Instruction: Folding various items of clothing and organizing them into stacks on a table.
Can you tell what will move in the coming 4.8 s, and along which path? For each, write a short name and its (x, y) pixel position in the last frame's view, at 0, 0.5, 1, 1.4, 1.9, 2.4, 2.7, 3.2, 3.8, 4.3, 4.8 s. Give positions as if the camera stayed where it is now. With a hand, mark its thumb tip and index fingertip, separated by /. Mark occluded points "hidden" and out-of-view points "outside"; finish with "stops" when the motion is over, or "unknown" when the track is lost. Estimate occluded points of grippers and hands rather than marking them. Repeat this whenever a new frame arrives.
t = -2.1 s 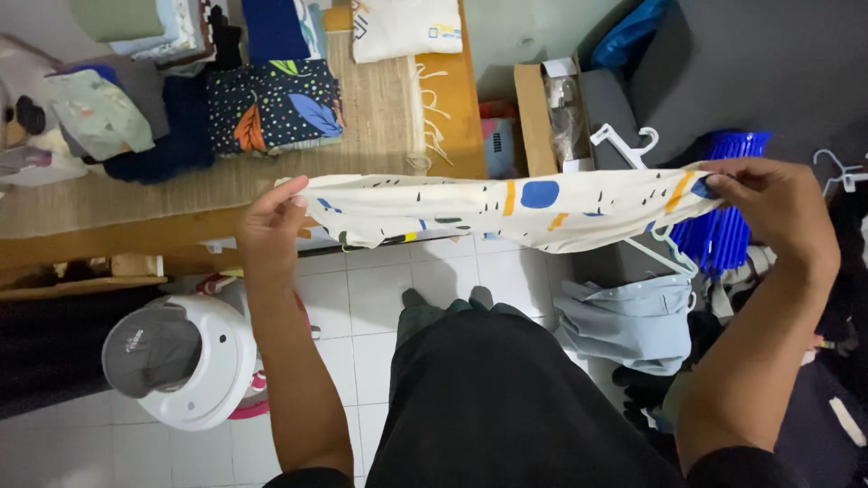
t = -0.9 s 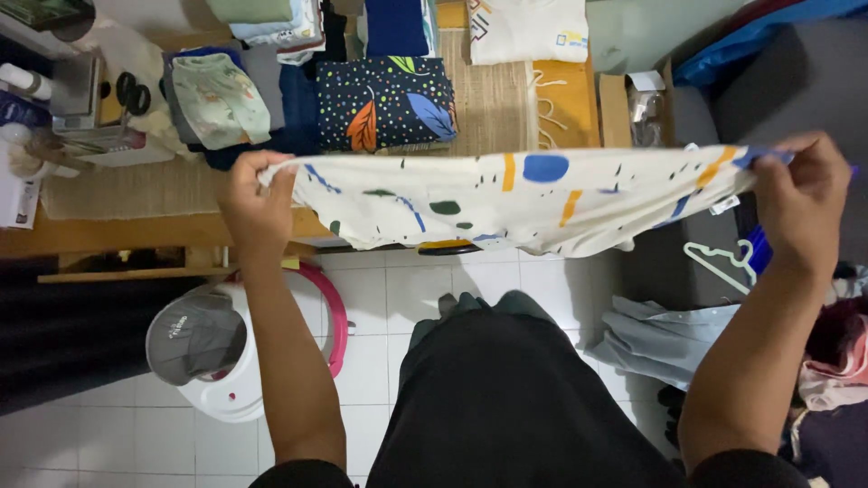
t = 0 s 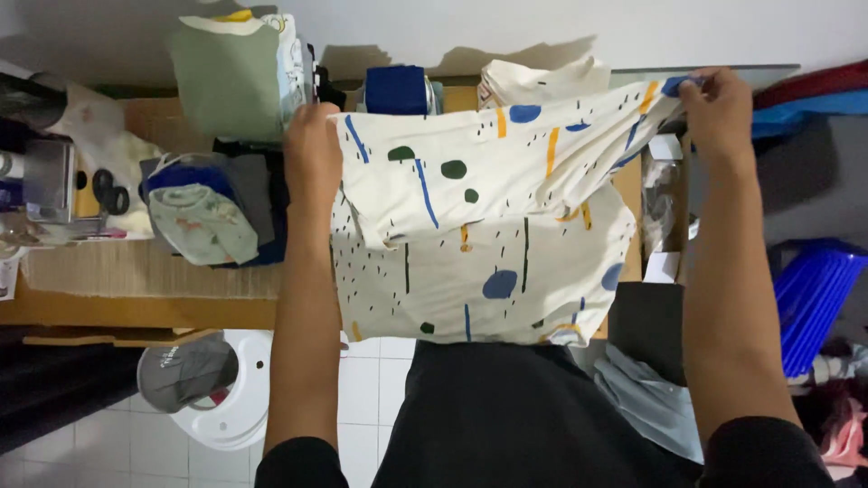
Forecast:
cream garment with colorful abstract print: (481, 217) (486, 226) (479, 231) (473, 243) (466, 252) (465, 253) (457, 255) (458, 236) (459, 238) (457, 158) (463, 86)
left hand: (330, 116)/(331, 112) (342, 139)/(337, 118) (380, 272)/(384, 266) (400, 348)/(402, 339) (414, 373)/(407, 345) (404, 365)/(398, 346) (373, 361)/(372, 351) (327, 350)/(322, 345) (299, 352)/(295, 336) (297, 242)/(294, 224) (291, 56)/(291, 63)
right hand: (687, 86)/(686, 82) (665, 104)/(672, 88) (636, 245)/(636, 238) (571, 354)/(576, 328) (564, 353)/(584, 345) (589, 344)/(592, 340) (602, 342)/(607, 339) (603, 330)/(608, 327) (615, 327)/(616, 322) (635, 226)/(637, 216) (612, 7)/(616, 11)

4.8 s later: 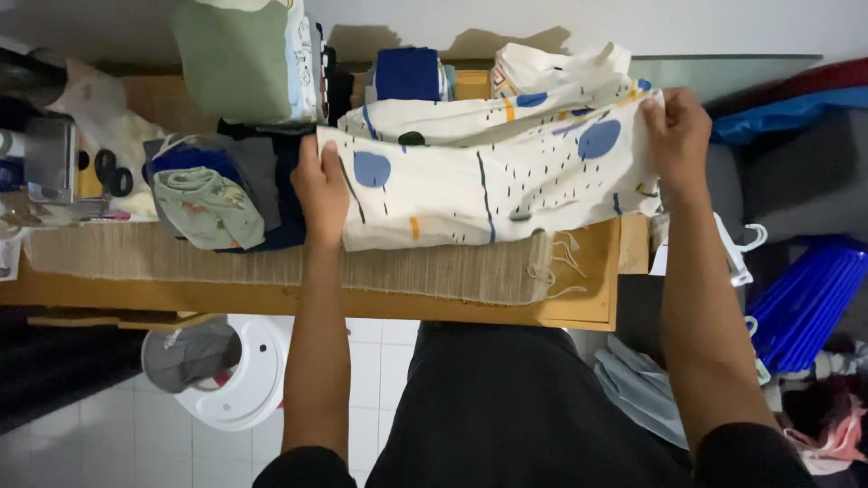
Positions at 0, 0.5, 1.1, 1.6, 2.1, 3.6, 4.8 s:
cream garment with colorful abstract print: (495, 174) (486, 159) (487, 178) (489, 196) (500, 194) (594, 186) (589, 184)
left hand: (331, 143)/(330, 147) (343, 147)/(323, 130) (341, 254)/(345, 240) (358, 256)/(386, 251) (371, 223)/(375, 201) (632, 197)/(635, 152) (546, 200)/(540, 181)
right hand: (649, 103)/(652, 105) (622, 109)/(635, 84) (402, 265)/(385, 249) (395, 258)/(392, 248) (419, 226)/(416, 192) (734, 151)/(682, 120) (584, 193)/(599, 155)

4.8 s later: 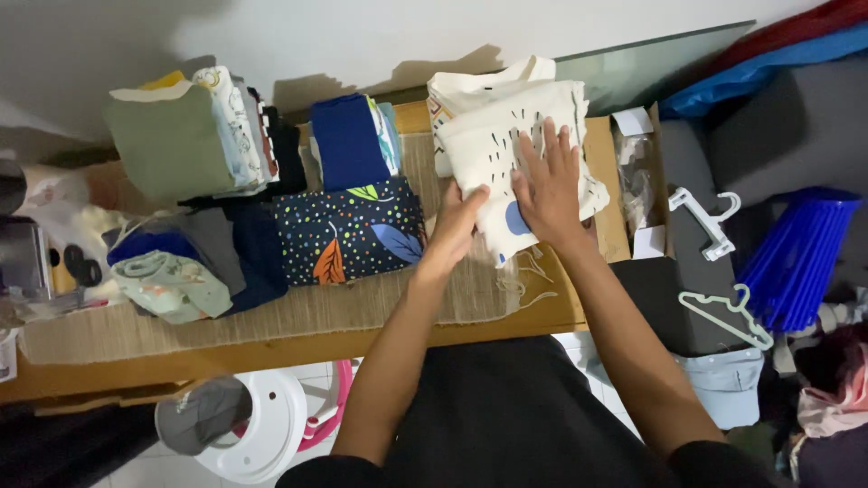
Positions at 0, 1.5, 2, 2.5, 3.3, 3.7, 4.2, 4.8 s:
cream garment with colorful abstract print: (522, 165) (511, 230) (532, 230) (536, 225) (556, 194) (578, 206) (476, 226) (333, 219)
left hand: (487, 188)/(482, 171) (526, 239)/(524, 196) (515, 235)/(522, 197) (518, 204)/(520, 169) (556, 217)/(541, 189) (568, 286)/(588, 245) (418, 272)/(430, 247) (283, 236)/(261, 216)
right hand: (517, 175)/(524, 136) (535, 226)/(533, 177) (565, 227)/(556, 178) (539, 236)/(545, 188) (562, 221)/(576, 179) (632, 222)/(602, 188) (515, 224)/(476, 194) (376, 217)/(387, 196)

